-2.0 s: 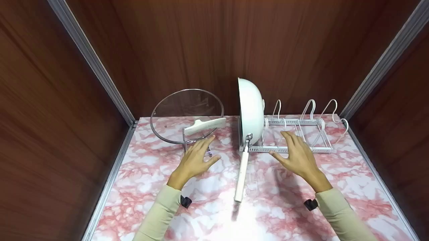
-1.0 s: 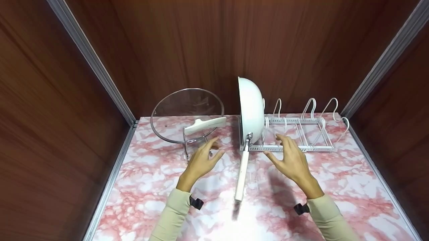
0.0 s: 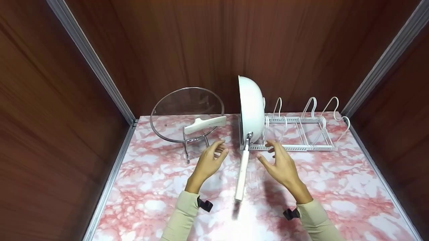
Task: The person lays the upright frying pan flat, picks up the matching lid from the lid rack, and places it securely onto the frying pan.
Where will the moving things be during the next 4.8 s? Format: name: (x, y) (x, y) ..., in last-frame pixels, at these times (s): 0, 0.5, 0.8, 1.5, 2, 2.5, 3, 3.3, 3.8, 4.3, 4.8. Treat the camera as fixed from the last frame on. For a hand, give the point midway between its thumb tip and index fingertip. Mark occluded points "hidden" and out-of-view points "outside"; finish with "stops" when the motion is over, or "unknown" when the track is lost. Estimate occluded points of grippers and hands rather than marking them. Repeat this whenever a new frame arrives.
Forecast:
left hand: (230, 143) (234, 145) (235, 146) (237, 147) (242, 150) (245, 151) (247, 154) (249, 157) (251, 157) (255, 156) (255, 155)
right hand: (265, 146) (263, 148) (260, 150) (255, 155) (252, 158) (249, 161) (244, 165) (243, 167) (240, 169) (237, 175) (236, 176)

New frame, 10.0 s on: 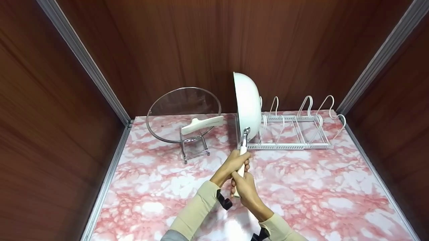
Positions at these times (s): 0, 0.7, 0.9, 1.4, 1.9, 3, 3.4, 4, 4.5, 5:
white frying pan with dark interior: (247, 109) (247, 108) (247, 106) (248, 102) (249, 100) (249, 93) (249, 91) (250, 88) (251, 85) (251, 83)
left hand: (253, 156) (253, 154) (253, 154) (254, 151) (254, 151) (255, 146) (256, 145) stops
right hand: (236, 174) (235, 173) (235, 172) (236, 171) (236, 170) (237, 168) stops

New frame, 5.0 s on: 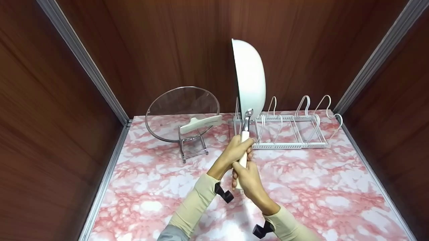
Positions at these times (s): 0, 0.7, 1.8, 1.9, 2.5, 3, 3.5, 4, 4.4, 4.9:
left hand: (257, 141) (259, 139) (259, 139) (259, 139) (255, 135) (254, 128) (258, 131) (259, 134) (260, 137) (261, 140)
right hand: (237, 164) (238, 164) (239, 166) (239, 166) (240, 167) (242, 167) (244, 168) (242, 170) (241, 172) (241, 173)

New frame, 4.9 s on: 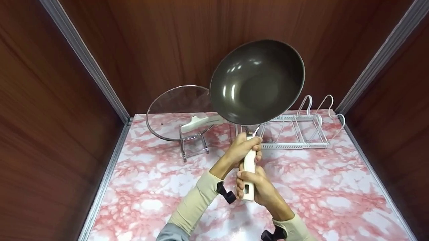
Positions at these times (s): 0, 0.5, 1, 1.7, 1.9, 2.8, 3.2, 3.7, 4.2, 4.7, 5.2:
white frying pan with dark interior: (257, 85) (256, 89) (254, 92) (253, 94) (254, 96) (252, 99) (253, 100) (255, 103) (256, 107) (260, 111) (262, 111)
left hand: (263, 140) (263, 142) (260, 145) (258, 145) (257, 147) (253, 149) (252, 151) (250, 153) (248, 157) stops
right hand: (243, 173) (242, 175) (240, 176) (237, 176) (236, 176) (289, 132) (306, 111) (308, 95) (303, 91) (293, 95) (295, 104)

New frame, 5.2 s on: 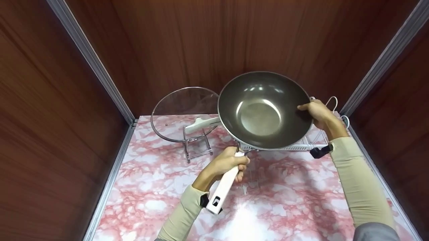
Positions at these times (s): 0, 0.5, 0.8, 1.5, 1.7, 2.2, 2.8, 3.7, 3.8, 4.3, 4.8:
white frying pan with dark interior: (265, 113) (267, 114) (268, 116) (270, 116) (270, 116) (270, 119) (270, 121) (269, 124) (268, 124) (269, 126) (271, 130)
left hand: (250, 160) (251, 159) (247, 158) (243, 158) (241, 157) (235, 160) (232, 159) (230, 162) (230, 163) (228, 164) (227, 166)
right hand: (299, 105) (304, 109) (306, 112) (309, 116) (309, 117) (310, 121) (310, 123) (305, 126) (304, 125) (303, 116) (304, 118)

